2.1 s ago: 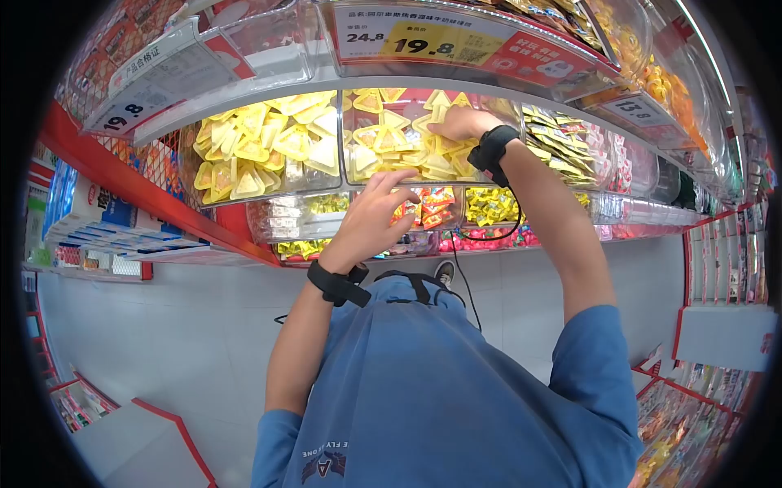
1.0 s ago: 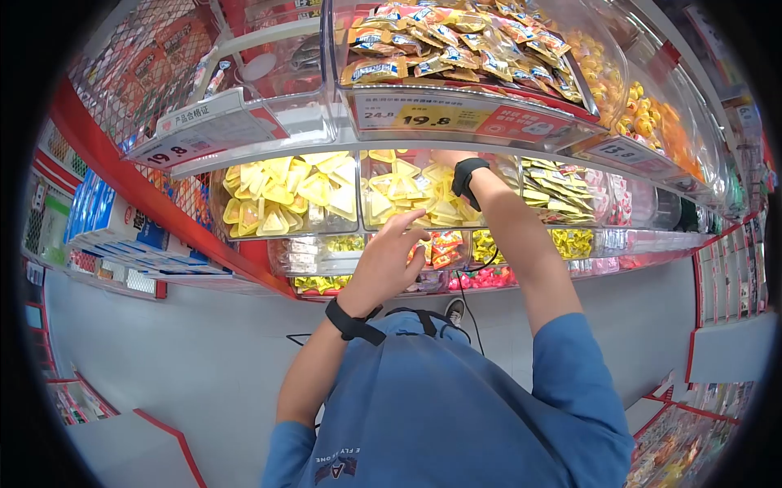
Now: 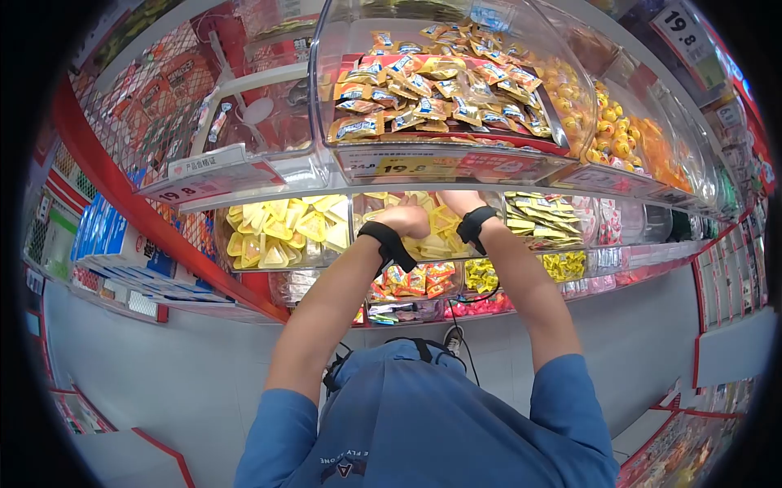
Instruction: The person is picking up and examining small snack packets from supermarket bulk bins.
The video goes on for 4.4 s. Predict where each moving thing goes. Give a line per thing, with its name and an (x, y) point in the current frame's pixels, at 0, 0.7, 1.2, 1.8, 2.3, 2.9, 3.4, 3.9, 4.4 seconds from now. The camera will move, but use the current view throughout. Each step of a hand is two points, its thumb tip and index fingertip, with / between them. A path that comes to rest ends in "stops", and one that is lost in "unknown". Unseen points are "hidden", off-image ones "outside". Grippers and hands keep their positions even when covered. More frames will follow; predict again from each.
left hand: (419, 227)/(414, 216) (410, 278)/(403, 243) (410, 278)/(404, 248) stops
right hand: (433, 181)/(433, 174) (441, 193)/(442, 183) (427, 188)/(438, 181) (416, 184)/(432, 173) (408, 207)/(426, 180) (416, 210)/(414, 200) (409, 211)/(410, 189) (418, 188)/(420, 190) (428, 193)/(432, 194)

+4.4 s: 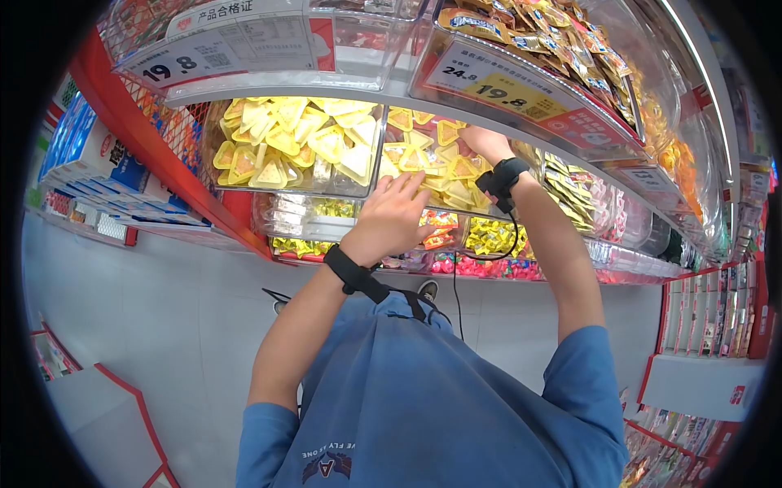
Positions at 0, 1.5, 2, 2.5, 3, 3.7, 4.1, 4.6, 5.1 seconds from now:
few yellow triangular snack packets: hidden hidden hidden hidden (455, 165) (480, 173) (468, 177) hidden hidden
right hand: (458, 137)/(461, 140) (412, 152)/(424, 130) (442, 197)/(427, 162) (432, 186)/(419, 171) (454, 181)/(442, 161) (479, 182)/(479, 163) (471, 188)/(471, 174) (471, 197)/(469, 182) (470, 193)/(469, 181)

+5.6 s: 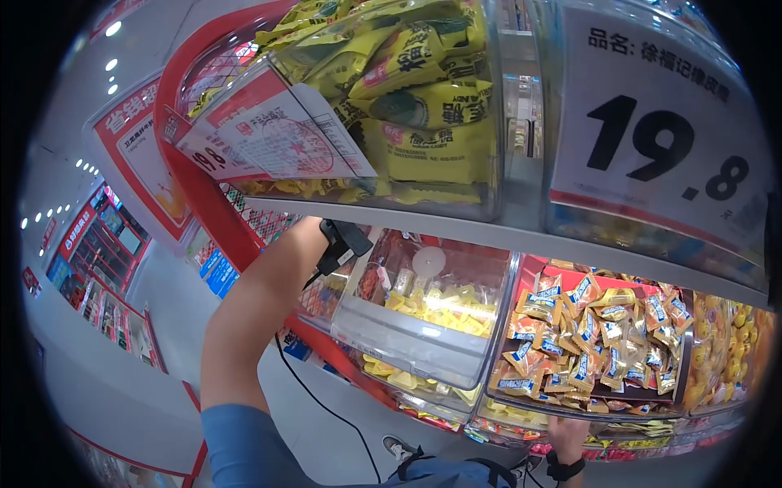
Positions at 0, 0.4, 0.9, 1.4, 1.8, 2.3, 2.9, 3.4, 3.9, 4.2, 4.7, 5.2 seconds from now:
small blue-and-white wrapped candy: hidden (424, 234) (411, 254) (380, 260) (378, 254) (376, 246) (373, 237) (354, 299) stops
few yellow triangular snack packets: hidden hidden hidden hidden hidden (554, 411) (556, 394) (555, 391) (561, 394) (533, 413) (392, 248) (421, 291)
left hand: (384, 220)/(398, 213) (378, 254)/(391, 252) (400, 310)/(399, 314) (392, 225)/(404, 226) (375, 257)/(380, 264) (387, 227)/(395, 229) (390, 229)/(400, 228) (369, 296)/(363, 287) (365, 297)/(373, 290) (333, 388)/(348, 382) (308, 364)/(317, 356) (450, 461)/(459, 460)
right hand: (551, 416)/(557, 405) (553, 417)/(557, 406) (549, 419)/(555, 404) (554, 417)/(557, 407) (557, 407)/(560, 404) (556, 407)/(560, 404) (556, 409)/(561, 396) (556, 408)/(561, 393) (558, 413)/(563, 399) (525, 452)/(520, 440) (405, 386)/(409, 362) (561, 447)/(563, 430)

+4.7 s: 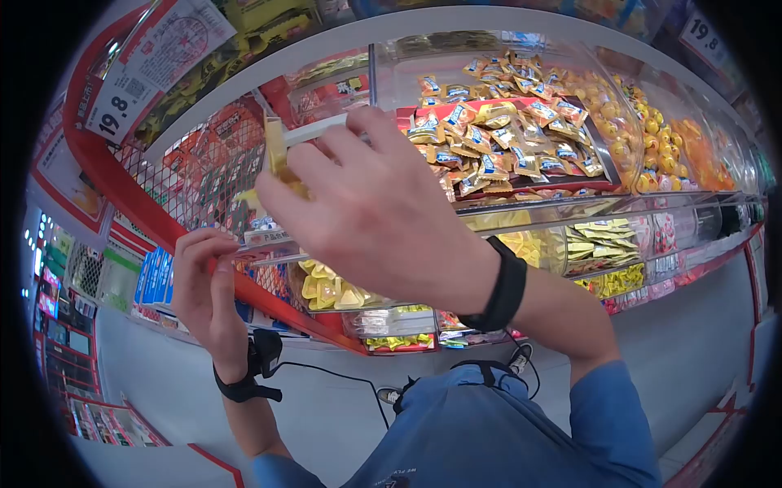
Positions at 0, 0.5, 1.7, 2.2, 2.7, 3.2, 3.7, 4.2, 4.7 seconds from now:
few yellow triangular snack packets: (279, 156) (322, 193) (322, 193) (322, 193) (322, 193) (322, 193) hidden hidden hidden
handful of yellow triangular snack packets: hidden hidden (503, 251) (502, 254) (368, 252) (340, 203) stops
handful of yellow triangular snack packets: hidden hidden hidden hidden hidden hidden hidden (464, 266) (488, 264)
left hand: (226, 265)/(232, 250) (422, 338)/(431, 334) (499, 301)/(475, 273) (478, 284)/(473, 257) (402, 349)/(413, 288) (446, 325)/(464, 307) (484, 302)/(469, 289) stops
right hand: (309, 216)/(301, 185) (528, 285)/(520, 269) (507, 262)/(501, 247) (504, 268)/(486, 248) (368, 303)/(314, 297) (361, 218)/(345, 210) (493, 288)/(498, 232) (487, 288)/(460, 263) (498, 266)/(488, 261)

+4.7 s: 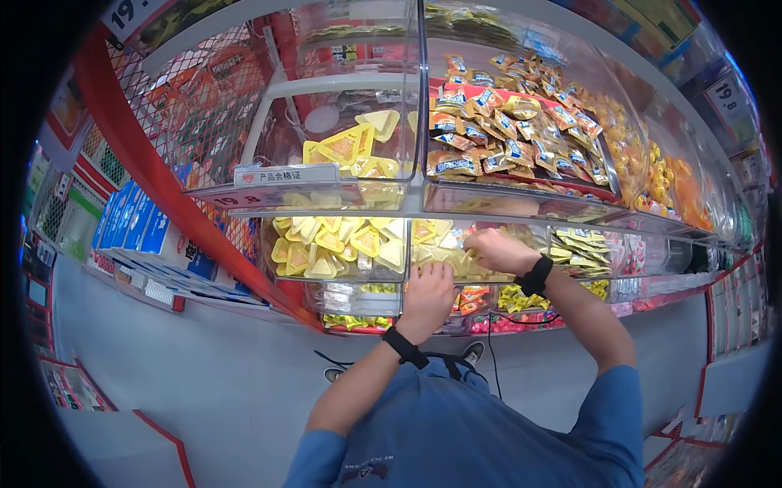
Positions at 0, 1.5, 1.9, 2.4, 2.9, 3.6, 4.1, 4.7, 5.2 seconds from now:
handful of yellow triangular snack packets: hidden (479, 258) (480, 259) (468, 268) (477, 253) (281, 99) (295, 98) stops
left hand: (459, 292)/(447, 275) (447, 289)/(444, 280) (442, 286)/(443, 279) (442, 286)/(444, 280) (442, 287)/(444, 279) (450, 290)/(451, 273) stops
right hand: (479, 257)/(469, 251) (489, 279)/(489, 229) (489, 282)/(474, 252) (484, 280)/(465, 263) (488, 267)/(475, 247) (304, 114)/(286, 71) (498, 267)/(496, 231) (469, 283)/(482, 277) (479, 283)/(487, 271)

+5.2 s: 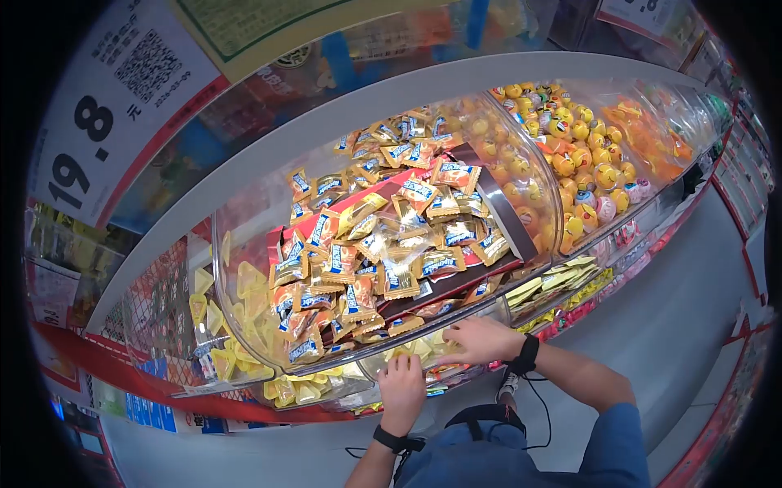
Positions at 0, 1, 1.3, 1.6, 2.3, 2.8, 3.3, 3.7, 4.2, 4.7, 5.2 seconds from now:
handful of yellow triangular snack packets: (447, 345) (451, 325) (348, 446) (168, 295) (222, 307) stops
left hand: (419, 371)/(415, 366) (418, 374)/(415, 368) (424, 379)/(413, 365) (426, 382)/(417, 371) (415, 374)/(413, 369) (408, 398)/(402, 388) (400, 405)/(396, 399) (389, 409)/(388, 404) (393, 409)/(391, 403) (393, 411)/(391, 406) (387, 409)/(385, 404)
right hand: (442, 364)/(454, 340) (447, 342)/(443, 332) outside/(316, 487) (164, 391)/(149, 369) (437, 345)/(434, 320) (388, 339)/(408, 315) (392, 372)/(407, 321) (424, 356)/(417, 325) (409, 369)/(407, 359) (430, 353)/(424, 307) (428, 357)/(420, 334)

